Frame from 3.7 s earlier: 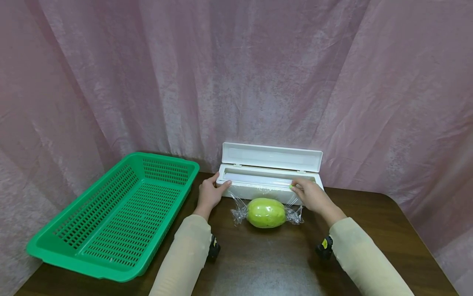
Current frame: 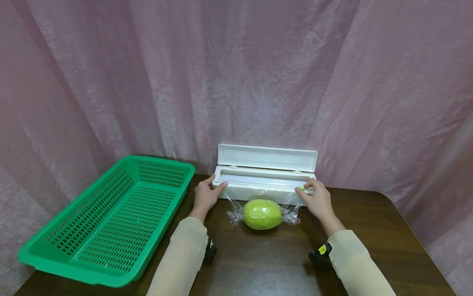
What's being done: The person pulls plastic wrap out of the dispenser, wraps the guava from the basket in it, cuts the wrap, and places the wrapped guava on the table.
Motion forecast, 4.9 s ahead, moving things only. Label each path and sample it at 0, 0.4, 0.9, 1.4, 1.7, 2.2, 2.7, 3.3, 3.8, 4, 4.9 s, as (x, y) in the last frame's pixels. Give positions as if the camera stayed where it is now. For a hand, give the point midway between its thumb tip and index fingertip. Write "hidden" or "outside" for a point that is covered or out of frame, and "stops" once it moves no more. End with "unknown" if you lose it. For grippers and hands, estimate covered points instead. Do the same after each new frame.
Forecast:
small green cutter slider: (302, 188) (303, 188) (304, 188) (306, 188) (307, 189) (308, 189) (309, 189) (312, 188) (316, 189) hidden hidden
right hand: (298, 189) (299, 188) (300, 188) (302, 188) (303, 188) (305, 188) (306, 188) (309, 189) (312, 189) (312, 187) (304, 193)

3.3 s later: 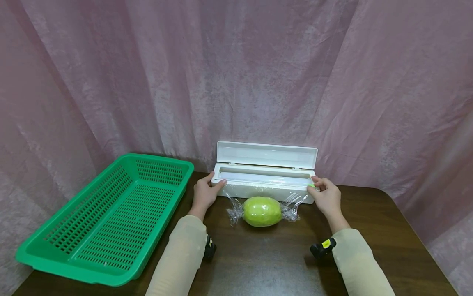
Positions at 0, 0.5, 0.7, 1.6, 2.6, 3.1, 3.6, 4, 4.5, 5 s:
clear plastic wrap sheet: (262, 199) (262, 199) (262, 199) (262, 199) (263, 200) (265, 204) (266, 207) (266, 209) (266, 213) (267, 213)
right hand: (309, 186) (312, 186) (312, 185) (304, 190) (306, 192) (309, 196) (313, 205) (314, 213) (311, 224) (308, 227)

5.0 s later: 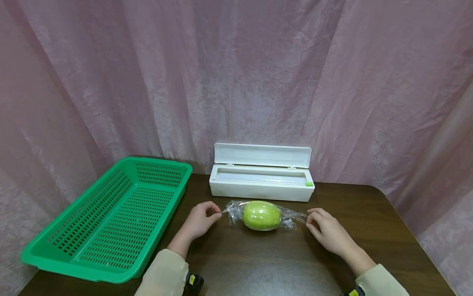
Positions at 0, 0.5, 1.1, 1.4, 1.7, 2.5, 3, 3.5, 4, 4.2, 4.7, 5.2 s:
left hand: (219, 212) (216, 202) (237, 197) (247, 203) (257, 207) (268, 214) (263, 211) stops
right hand: (304, 224) (308, 219) (302, 213) (296, 214) (292, 214) (284, 215) (281, 213) (276, 213) (279, 215) (280, 213) (279, 213) (275, 212)

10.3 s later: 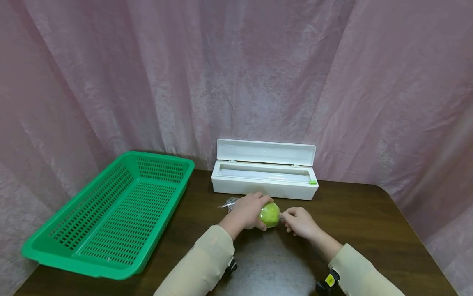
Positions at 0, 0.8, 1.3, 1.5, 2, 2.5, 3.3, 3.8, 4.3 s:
clear plastic wrap sheet: (268, 215) (260, 212) (254, 210) stops
left hand: (267, 214) (253, 205) (242, 209) (240, 209) (238, 205) (236, 205) (231, 206) (239, 206) (238, 203)
right hand: (279, 217) (257, 212) (254, 207) stops

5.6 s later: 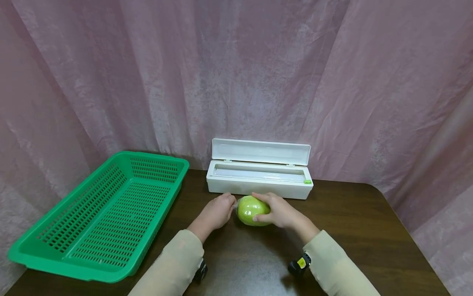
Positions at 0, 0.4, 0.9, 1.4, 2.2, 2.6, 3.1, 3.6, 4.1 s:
left hand: (233, 207) (233, 210) (234, 205) (235, 206) (233, 209) (232, 208) (237, 198) (245, 198) unknown
right hand: (250, 205) (250, 206) (250, 205) (250, 206) (249, 205) (252, 204) (258, 209) (260, 213) unknown

